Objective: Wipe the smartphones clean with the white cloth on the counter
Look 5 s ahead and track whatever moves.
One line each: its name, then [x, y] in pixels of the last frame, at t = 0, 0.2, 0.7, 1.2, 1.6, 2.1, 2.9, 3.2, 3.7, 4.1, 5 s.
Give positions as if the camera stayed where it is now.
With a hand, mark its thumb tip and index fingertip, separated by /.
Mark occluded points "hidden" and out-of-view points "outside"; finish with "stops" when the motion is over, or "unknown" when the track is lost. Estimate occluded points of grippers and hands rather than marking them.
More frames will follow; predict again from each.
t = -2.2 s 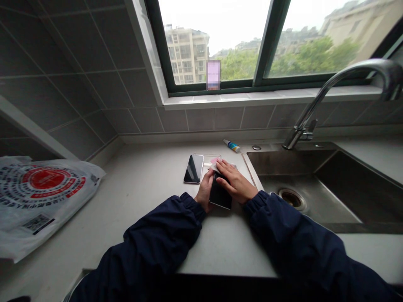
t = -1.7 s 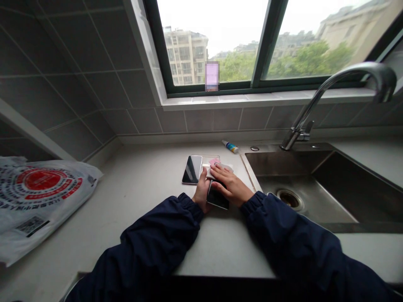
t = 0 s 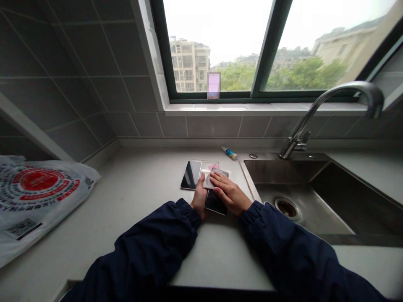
right hand: [214, 190]/[207, 177] [214, 189]/[207, 178] [215, 188]/[207, 179] [214, 188]/[207, 179] [216, 185]/[213, 170] [219, 185]/[212, 174] [214, 187]/[209, 174] [214, 189]/[207, 178] [215, 185]/[213, 170] [214, 190]/[209, 175] [214, 189]/[210, 173]

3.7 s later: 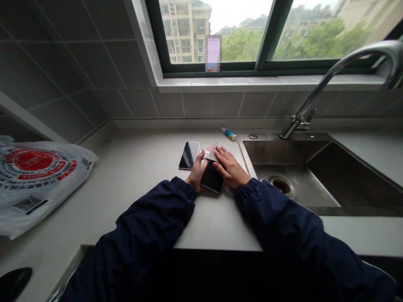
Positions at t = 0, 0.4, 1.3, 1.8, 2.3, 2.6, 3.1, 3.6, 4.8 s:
white cloth: [213, 155] [209, 159] [207, 157] [201, 173] [206, 161] [209, 156] [205, 171] stops
left hand: [204, 151]/[223, 151] [204, 151]/[222, 151] [196, 151]/[219, 152] [191, 152]/[220, 159] [195, 151]/[220, 156] [199, 150]/[222, 153] [197, 150]/[218, 159] [198, 151]/[211, 162] [203, 154]/[215, 161]
right hand: [213, 165]/[211, 151] [211, 169]/[207, 155] [212, 168]/[208, 153] [207, 181]/[199, 173] [211, 169]/[203, 159] [213, 165]/[210, 153] [208, 176]/[200, 171] [208, 176]/[199, 170] [211, 167]/[203, 168]

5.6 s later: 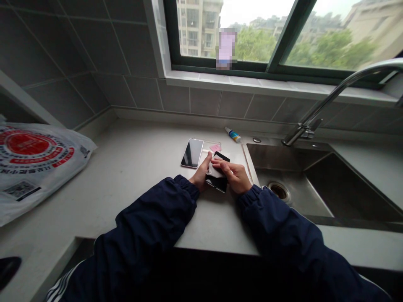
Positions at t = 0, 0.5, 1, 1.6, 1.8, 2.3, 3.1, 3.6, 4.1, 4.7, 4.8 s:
white cloth: [215, 169] [218, 158] [217, 159] [218, 159] [217, 159] [218, 159] [216, 158] [216, 157] [215, 164] [220, 157] [219, 157]
left hand: [211, 152]/[225, 162] [214, 152]/[231, 155] [214, 152]/[229, 153] [217, 150]/[225, 150] [217, 150]/[224, 149] [217, 149]/[225, 149] [211, 145]/[230, 153] [208, 146]/[228, 152] [207, 147]/[225, 154] [216, 149]/[231, 154] [215, 148]/[230, 154]
right hand: [221, 164]/[211, 165] [223, 161]/[216, 153] [222, 166]/[216, 157] [223, 162]/[216, 156] [224, 161]/[217, 155] [223, 162]/[216, 155] [221, 169]/[215, 154] [221, 169]/[215, 155] [223, 173]/[213, 162] [225, 162]/[219, 154] [224, 163]/[217, 156]

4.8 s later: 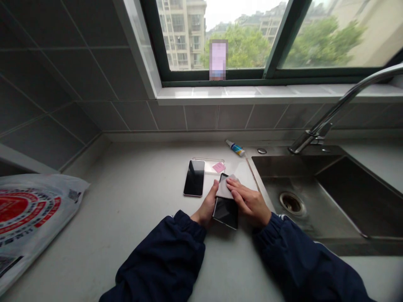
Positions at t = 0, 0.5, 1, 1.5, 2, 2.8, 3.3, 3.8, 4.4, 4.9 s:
black smartphone: [227, 202] [226, 200] [222, 197] [222, 199] [221, 198] [221, 197] [225, 200] [224, 196] [222, 198] [225, 199]
white cloth: [226, 187] [220, 214] [226, 211] [224, 194] [225, 189] [220, 209] [225, 180] [224, 186] [223, 184] [226, 182]
left hand: [220, 179]/[238, 182] [210, 175]/[230, 179] [213, 177]/[234, 181] [213, 178]/[232, 180] [209, 178]/[228, 178] [206, 177]/[226, 178] [216, 178]/[232, 176] [212, 179]/[231, 178] [209, 180]/[227, 178] [213, 181]/[229, 179]
right hand: [232, 195]/[224, 186] [228, 222]/[215, 215] [233, 208]/[222, 206] [234, 201]/[223, 192] [236, 194]/[225, 185] [224, 228]/[212, 206] [231, 193]/[226, 177] [234, 191]/[226, 183] [236, 187]/[229, 182] [235, 189]/[229, 180]

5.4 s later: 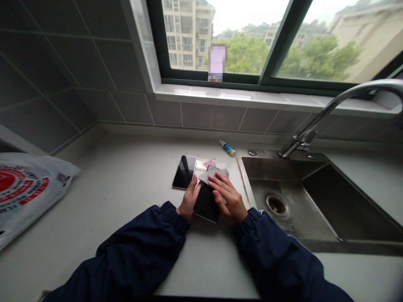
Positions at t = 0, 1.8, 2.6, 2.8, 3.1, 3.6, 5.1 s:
white cloth: [212, 176] [210, 178] [210, 180] [211, 178] [203, 190] stops
left hand: [197, 174]/[215, 173] [203, 178]/[219, 174] [198, 176]/[218, 174] [200, 176]/[217, 174] [197, 176]/[221, 180] stops
right hand: [216, 192]/[207, 181] [214, 192]/[208, 176] [215, 192]/[208, 177] [215, 193]/[209, 176] [210, 212]/[200, 196] [210, 206]/[200, 194] [208, 208]/[200, 189]

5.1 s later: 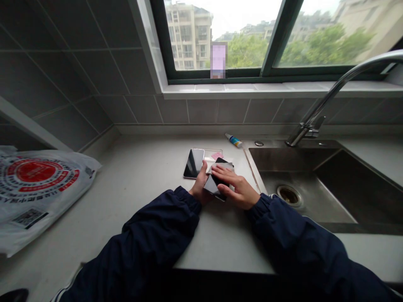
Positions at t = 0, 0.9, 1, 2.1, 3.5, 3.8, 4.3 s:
white cloth: [212, 169] [214, 186] [214, 185] [217, 185] [222, 164] [224, 166] [228, 167]
left hand: [206, 161]/[229, 164] [202, 160]/[227, 164] [202, 160]/[227, 164] [198, 159]/[222, 162] [214, 162]/[226, 163] [215, 163]/[223, 162] [224, 169]/[224, 162]
right hand: [218, 187]/[210, 172] [223, 190]/[217, 195] [224, 191]/[217, 195] [223, 195]/[213, 196] [230, 167]/[230, 161] [230, 165]/[232, 163] [231, 164]/[230, 168]

